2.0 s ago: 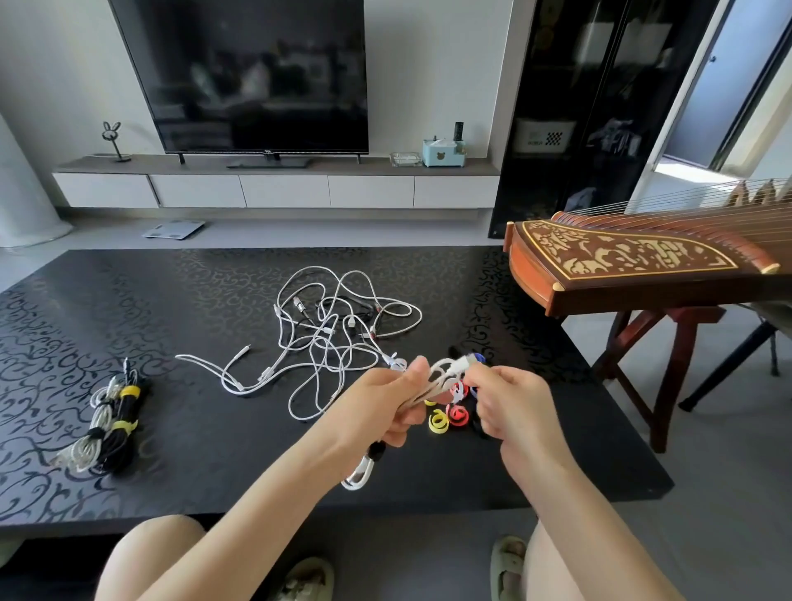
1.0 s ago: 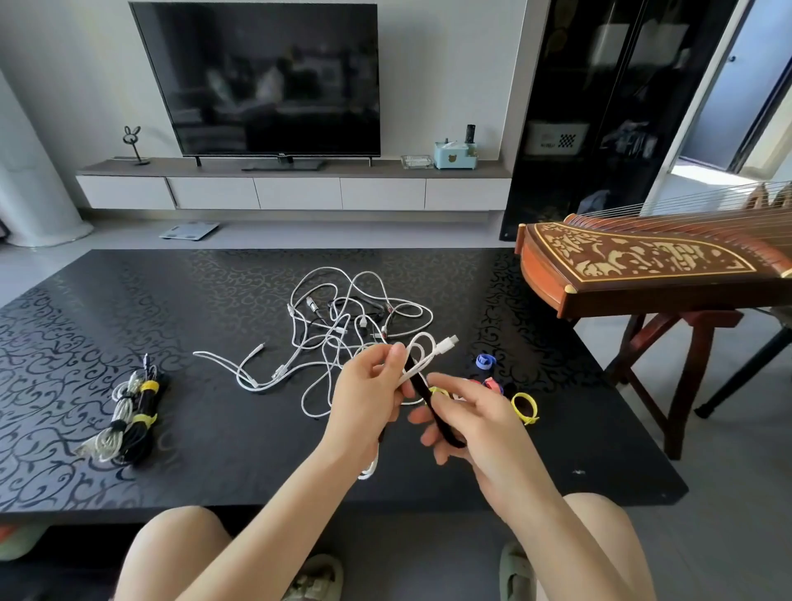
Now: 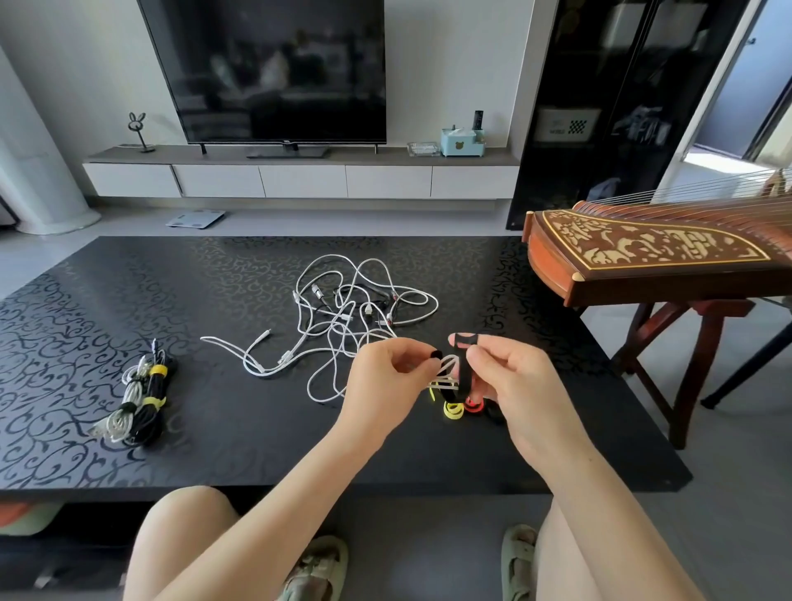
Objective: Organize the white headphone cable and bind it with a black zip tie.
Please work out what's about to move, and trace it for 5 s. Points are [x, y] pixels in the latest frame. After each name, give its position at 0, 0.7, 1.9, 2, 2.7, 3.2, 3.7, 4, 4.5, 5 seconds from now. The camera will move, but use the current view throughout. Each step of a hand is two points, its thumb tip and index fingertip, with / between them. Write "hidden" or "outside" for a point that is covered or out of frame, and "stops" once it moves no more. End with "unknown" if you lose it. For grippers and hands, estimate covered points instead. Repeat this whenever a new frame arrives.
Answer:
white headphone cable bundle: [436, 375] [416, 367] [462, 370] [459, 366] [472, 362] [443, 401] [459, 397] [509, 497] [423, 453] [452, 432]
black hook-and-loop tie: [463, 367] [446, 377] [446, 374] [449, 379] [476, 386] [488, 410] [497, 421] [488, 463] [478, 417] [490, 420]
left hand: [436, 359]/[442, 354] [440, 362]/[445, 357] [436, 378]/[447, 371] [435, 382]/[443, 374] [446, 351]/[452, 368] [453, 388]/[456, 391] [458, 395]/[459, 381] [473, 466]/[474, 442] [455, 422]/[432, 404] [475, 410]/[443, 400]
right hand: [467, 350]/[447, 340] [450, 358]/[444, 349] [467, 376]/[490, 393] [467, 388]/[476, 375] [489, 408]/[497, 438] [510, 458]/[509, 468] [528, 434]/[515, 465] [476, 429]/[466, 407] [481, 405]/[477, 410] [495, 455]/[487, 449]

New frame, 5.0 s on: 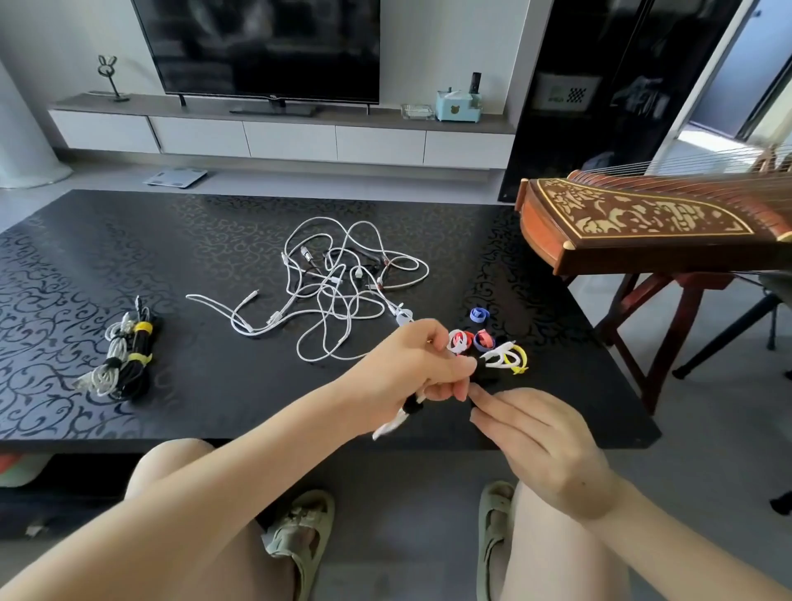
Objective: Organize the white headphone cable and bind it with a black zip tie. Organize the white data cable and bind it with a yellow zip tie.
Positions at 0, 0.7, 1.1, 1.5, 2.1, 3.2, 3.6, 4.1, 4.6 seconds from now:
white headphone cable bundle: [443, 384] hidden hidden hidden [373, 417] [284, 313] [159, 321] [135, 315] [117, 318]
black hook-and-loop tie: [480, 374] [485, 379] [470, 353] [476, 385] [434, 384] [331, 350] [202, 363] [182, 363] [163, 364]
long white data cable: [308, 317] [308, 317] [308, 317] [308, 317] [308, 317] [308, 317] [308, 317] [308, 317] [321, 302]
left hand: [466, 365]/[436, 354] [475, 373]/[486, 360] [445, 340]/[446, 356] [455, 369]/[454, 376] [425, 384]/[423, 399] [327, 328]/[338, 353] [193, 341]/[201, 360] [182, 335]/[172, 331] [306, 333]/[298, 296]
right hand: [483, 407]/[476, 403] [472, 370]/[474, 388] [475, 364]/[462, 371] [464, 376]/[477, 392] [451, 388]/[462, 403] [339, 347]/[330, 378] [262, 352]/[264, 380] [335, 352]/[335, 335] [361, 311]/[337, 289]

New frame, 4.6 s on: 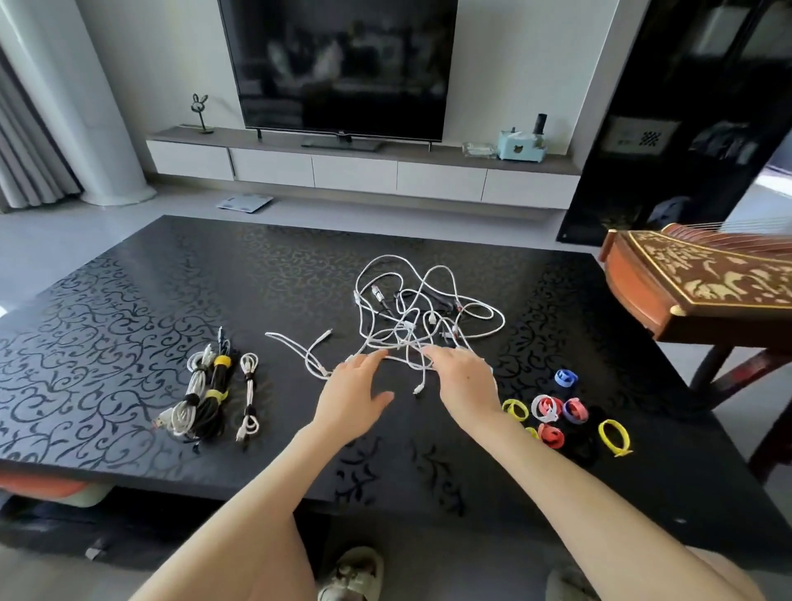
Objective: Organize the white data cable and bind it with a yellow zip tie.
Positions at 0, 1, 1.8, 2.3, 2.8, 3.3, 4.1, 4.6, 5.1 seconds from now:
long white data cable: [406, 356] [572, 185] [564, 156] [547, 156] [468, 223] [411, 283] [451, 300] [460, 289] [417, 264]
left hand: [390, 389]/[383, 347] [379, 124]/[392, 137] [527, 48]/[549, 105] [491, 75]/[517, 106] [415, 121]/[518, 177] [355, 94]/[364, 126] [479, 284]/[481, 312] [489, 245]/[502, 282] [423, 161]/[453, 196]
right hand: [450, 370]/[424, 343] [608, 45]/[589, 60] [526, 196]/[549, 128] [556, 144]/[540, 164] [470, 224]/[471, 268] [464, 380]/[453, 389] [485, 210]/[511, 228] [510, 202]/[507, 227] [438, 300]/[401, 326]

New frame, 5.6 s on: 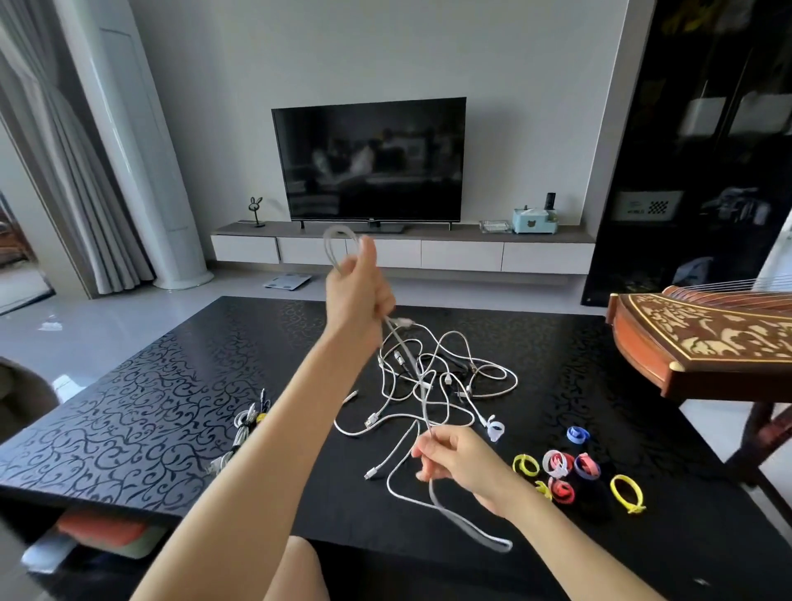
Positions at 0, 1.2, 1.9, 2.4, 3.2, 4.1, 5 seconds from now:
long white data cable: [386, 328] [421, 355] [434, 354] [386, 327] [411, 418] [460, 427] [443, 439]
left hand: [370, 239]/[363, 273] [434, 308]/[433, 357] [443, 298]/[456, 334] [366, 263]/[384, 290] [439, 346]/[433, 397] [470, 382]/[485, 401] [481, 374]/[467, 427]
right hand: [416, 438]/[415, 456] [458, 285]/[462, 316] [451, 285]/[446, 303] [415, 422]/[403, 445] [450, 367]/[456, 370] [457, 338]/[466, 353] [472, 430]/[490, 424]

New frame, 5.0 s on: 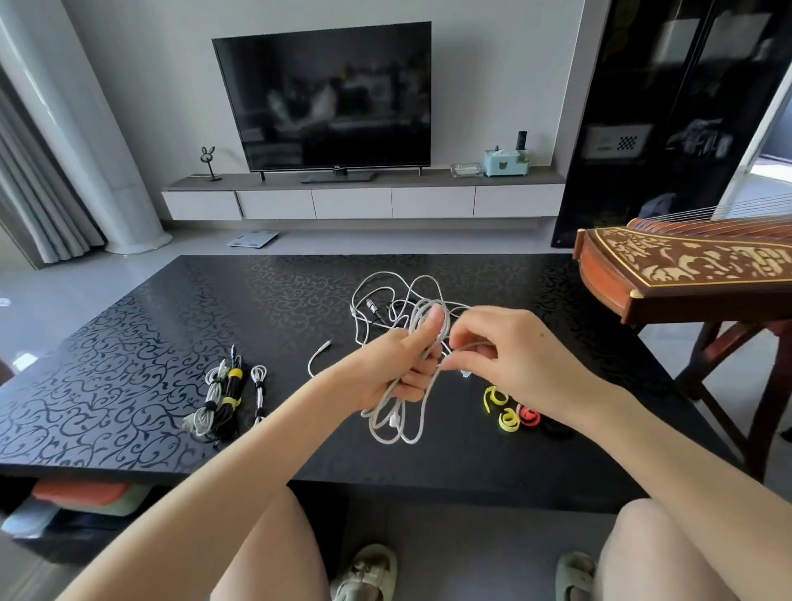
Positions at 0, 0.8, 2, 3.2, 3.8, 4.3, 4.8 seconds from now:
long white data cable: [411, 372] [407, 402] [446, 431] [459, 427] [460, 454] [454, 456] [440, 447]
yellow hook-and-loop tie: [586, 413] [586, 413] [587, 407] [505, 411] [504, 455] [515, 434] [507, 450]
left hand: [447, 306]/[434, 360] [468, 372]/[441, 407] [458, 402]/[450, 431] [494, 404]/[485, 414] [488, 450]/[469, 457] [485, 420]/[480, 435] [441, 405]/[469, 443]
right hand: [438, 361]/[456, 354] [450, 357]/[442, 359] [594, 430]/[587, 428] [512, 409]/[499, 426] [486, 428]/[530, 456] [557, 383]/[540, 417] [510, 436]/[484, 422]

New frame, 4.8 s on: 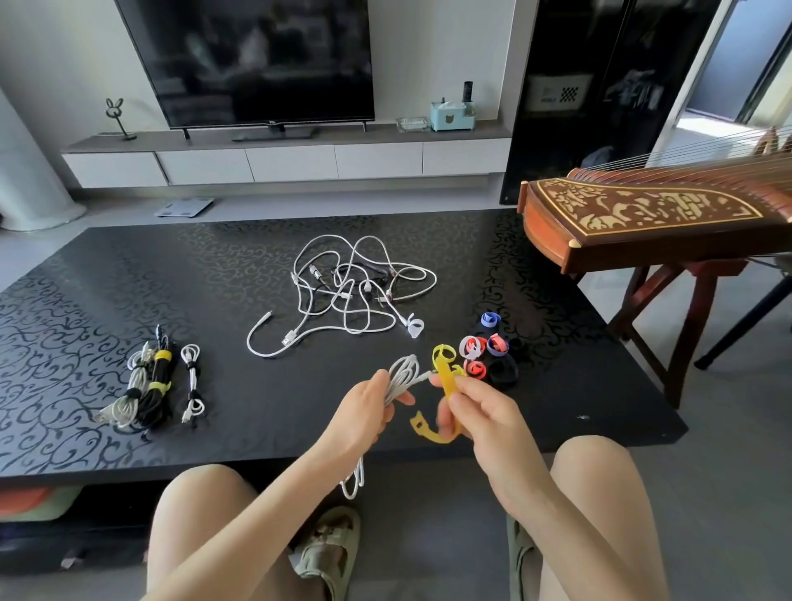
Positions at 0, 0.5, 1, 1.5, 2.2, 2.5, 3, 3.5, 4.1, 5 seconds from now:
long white data cable: [384, 411] [395, 392] [397, 376] [415, 407] [407, 375] [408, 387] [414, 422] [407, 426] [399, 445] [393, 460]
yellow hook-and-loop tie: [445, 409] [417, 397] [417, 381] [427, 393] [421, 380] [419, 383] [429, 408] [425, 411] [422, 437] [418, 452]
left hand: [383, 369]/[413, 405] [404, 367]/[413, 412] [400, 345]/[398, 364] [436, 365]/[419, 395] [419, 339]/[404, 366] [422, 350]/[411, 379] [437, 385]/[431, 412] [436, 389]/[418, 420] [427, 424]/[407, 439] [432, 423]/[418, 458]
right hand: [452, 393]/[425, 382] [411, 384]/[406, 392] [420, 412]/[433, 397] [445, 396]/[429, 406] [430, 397]/[407, 440] [420, 399]/[416, 404] [439, 371]/[426, 389] [434, 373]/[433, 403] [429, 415]/[430, 436] [425, 427]/[414, 436]

